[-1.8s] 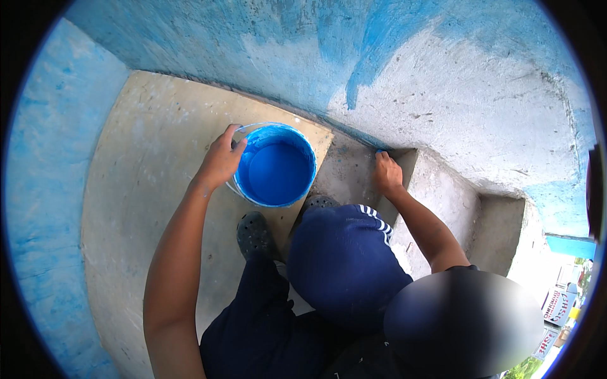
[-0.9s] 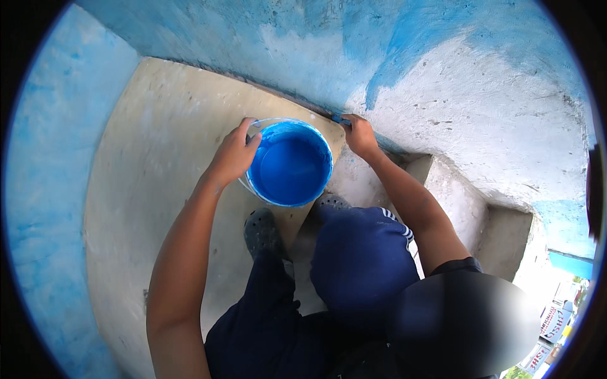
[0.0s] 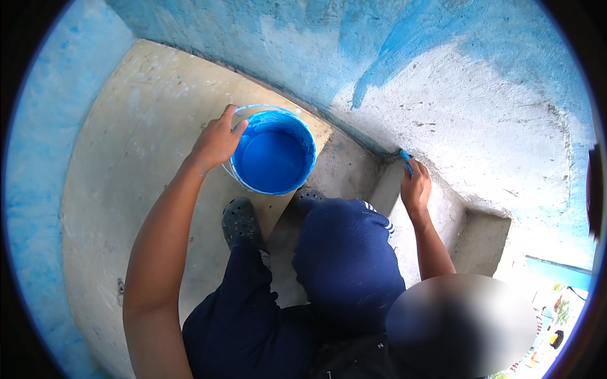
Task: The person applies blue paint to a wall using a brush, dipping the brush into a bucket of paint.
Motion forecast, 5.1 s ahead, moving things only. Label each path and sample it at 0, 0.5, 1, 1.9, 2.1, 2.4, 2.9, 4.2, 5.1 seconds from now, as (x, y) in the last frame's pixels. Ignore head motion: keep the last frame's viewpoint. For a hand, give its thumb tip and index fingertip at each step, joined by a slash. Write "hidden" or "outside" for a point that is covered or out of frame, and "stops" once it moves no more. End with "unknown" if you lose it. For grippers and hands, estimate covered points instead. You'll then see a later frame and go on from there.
white bucket of blue paint: (272, 152) (278, 152) (289, 151) (303, 151) (307, 150) (304, 146) stops
blue paintbrush: (407, 159) (352, 133) (311, 127) (369, 145) (386, 146) (415, 140) (409, 152) (415, 161) (394, 154)
left hand: (244, 121)/(235, 111) (255, 119)/(247, 110) (280, 110)/(269, 97) (304, 110)/(291, 96) (308, 110)/(294, 97) (300, 105)/(286, 95) (299, 105)/(286, 95) (308, 103)/(294, 96) (308, 101)/(295, 91)
right hand: (408, 168)/(409, 159) (374, 131)/(371, 127) (319, 126)/(318, 117) (400, 148)/(395, 146) (414, 154)/(409, 151) (413, 166)/(415, 157) (399, 181)/(399, 171) (401, 188)/(400, 175) (394, 171)/(392, 159)

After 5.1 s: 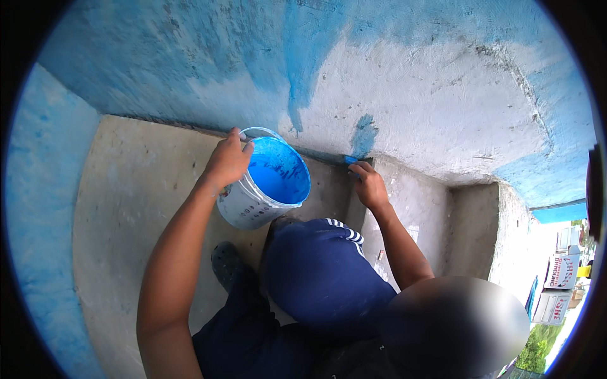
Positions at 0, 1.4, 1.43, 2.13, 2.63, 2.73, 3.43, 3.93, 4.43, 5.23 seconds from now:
blue paintbrush: (353, 162) (357, 152) (362, 149) (354, 156) (353, 154) (350, 165) (362, 147) (291, 158) (296, 160) (319, 162)
left hand: (251, 143)/(241, 137) (251, 143)/(240, 133) (251, 143)/(240, 134) (246, 146)/(234, 134) (248, 146)/(237, 138) (249, 146)/(238, 138) (249, 146)/(237, 137) (257, 144)/(243, 130) (264, 141)/(252, 130) (262, 141)/(249, 133)
right hand: (359, 177)/(353, 167) (363, 171)/(362, 163) (366, 170)/(365, 162) (355, 178)/(353, 170) (358, 181)/(350, 168) (356, 189)/(347, 176) (366, 164)/(366, 155) (290, 157)/(293, 148) (297, 156)/(300, 151) (338, 162)/(340, 155)

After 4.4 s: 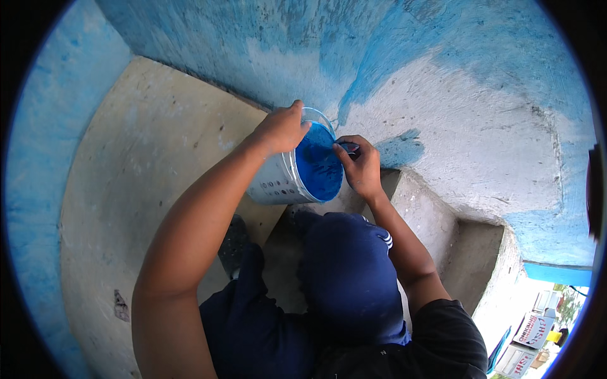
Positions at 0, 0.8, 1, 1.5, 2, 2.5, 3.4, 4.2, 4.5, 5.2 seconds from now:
blue paintbrush: (335, 152) (355, 160) (354, 155) (352, 150) (354, 159) (368, 150) (395, 150) (372, 162) (372, 152) (361, 163)
left hand: (308, 123)/(297, 109) (307, 122)/(293, 110) (305, 121)/(290, 110) (300, 120)/(285, 109) (302, 120)/(291, 107) (289, 115)/(279, 106) (289, 117)/(279, 110) (280, 125)/(268, 113) (283, 127)/(271, 117) (272, 127)/(264, 115)
right hand: (338, 147)/(341, 144) (374, 165)/(377, 160) (365, 160)/(369, 150) (367, 163)/(371, 156) (371, 175)/(366, 172) (373, 164)/(368, 170) (389, 168)/(379, 175) (365, 172)/(356, 182) (363, 161)/(353, 172) (357, 172)/(346, 178)

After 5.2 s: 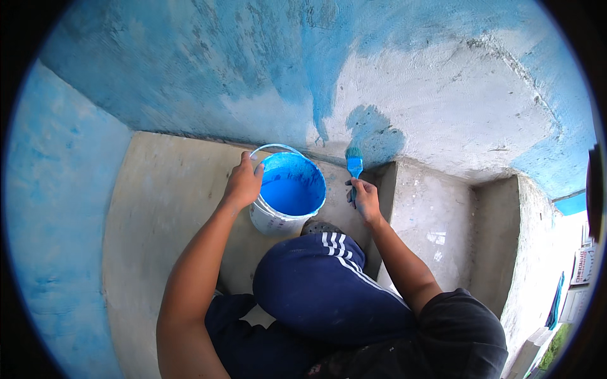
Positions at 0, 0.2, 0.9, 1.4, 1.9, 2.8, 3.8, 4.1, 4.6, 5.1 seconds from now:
white bucket of blue paint: (287, 192) (287, 192) (282, 192) (272, 195) (265, 200) (268, 198) stops
blue paintbrush: (355, 168) (357, 177) (350, 169) (333, 151) (307, 146) (309, 148) (372, 175) (358, 164) (349, 173) (347, 147)
left hand: (261, 165)/(251, 157) (261, 165)/(252, 157) (262, 164)/(252, 156) (247, 172)/(237, 163) (242, 178)/(233, 171) stops
right hand: (354, 177)/(346, 185) (354, 179)/(349, 185) (349, 173)/(344, 177) (336, 163)/(332, 167) (314, 157)/(312, 165) (315, 156)/(317, 156) (370, 176)/(366, 182) (351, 167)/(349, 173) (349, 173)/(344, 178) (349, 161)/(345, 165)

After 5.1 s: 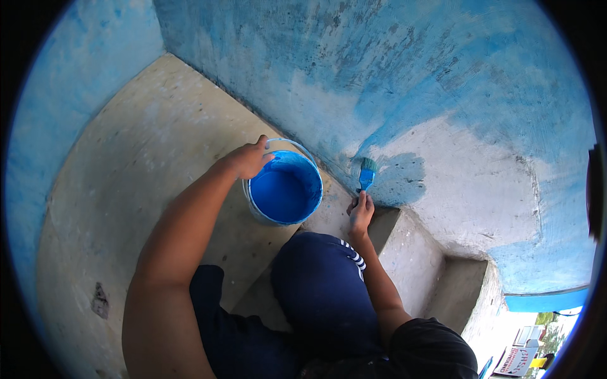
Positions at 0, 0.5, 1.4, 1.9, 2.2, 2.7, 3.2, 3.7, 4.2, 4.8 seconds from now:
blue paintbrush: (366, 178) (367, 177) (372, 173) (356, 168) (356, 165) (341, 170) (384, 133) (345, 188) (362, 166) (350, 177)
right hand: (362, 191)/(356, 193) (373, 182)/(362, 182) (376, 181)/(368, 185) (355, 180)/(347, 186) (361, 173)/(352, 178) (343, 180)/(336, 186) (382, 153)/(371, 160) (350, 191)/(344, 195) (367, 180)/(362, 189) (357, 184)/(353, 192)

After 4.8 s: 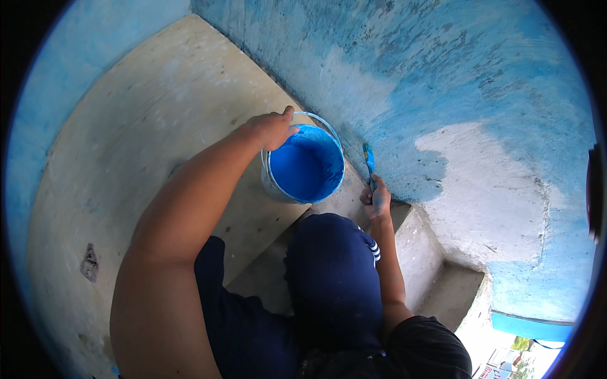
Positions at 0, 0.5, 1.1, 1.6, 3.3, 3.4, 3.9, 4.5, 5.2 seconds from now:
white bucket of blue paint: (303, 164) (302, 165) (303, 164) (305, 164) (276, 160) stops
blue paintbrush: (370, 165) (362, 146) (425, 146) (370, 153) (350, 142) (347, 147) (370, 52) (331, 88) (285, 146)
left hand: (296, 128)/(285, 115) (297, 130)/(285, 117) (292, 132)/(282, 116) (292, 135)/(284, 114) (255, 139)/(240, 136) (256, 138)/(240, 136) (256, 137)/(242, 133) (264, 130)/(242, 137) (266, 130)/(244, 138)
right hand: (375, 174)/(371, 181) (370, 158)/(364, 166) (431, 164)/(419, 167) (376, 158)/(370, 163) (352, 149)/(346, 157) (352, 151)/(346, 157) (364, 71)/(353, 80) (339, 106)/(334, 116) (293, 153)/(299, 148)

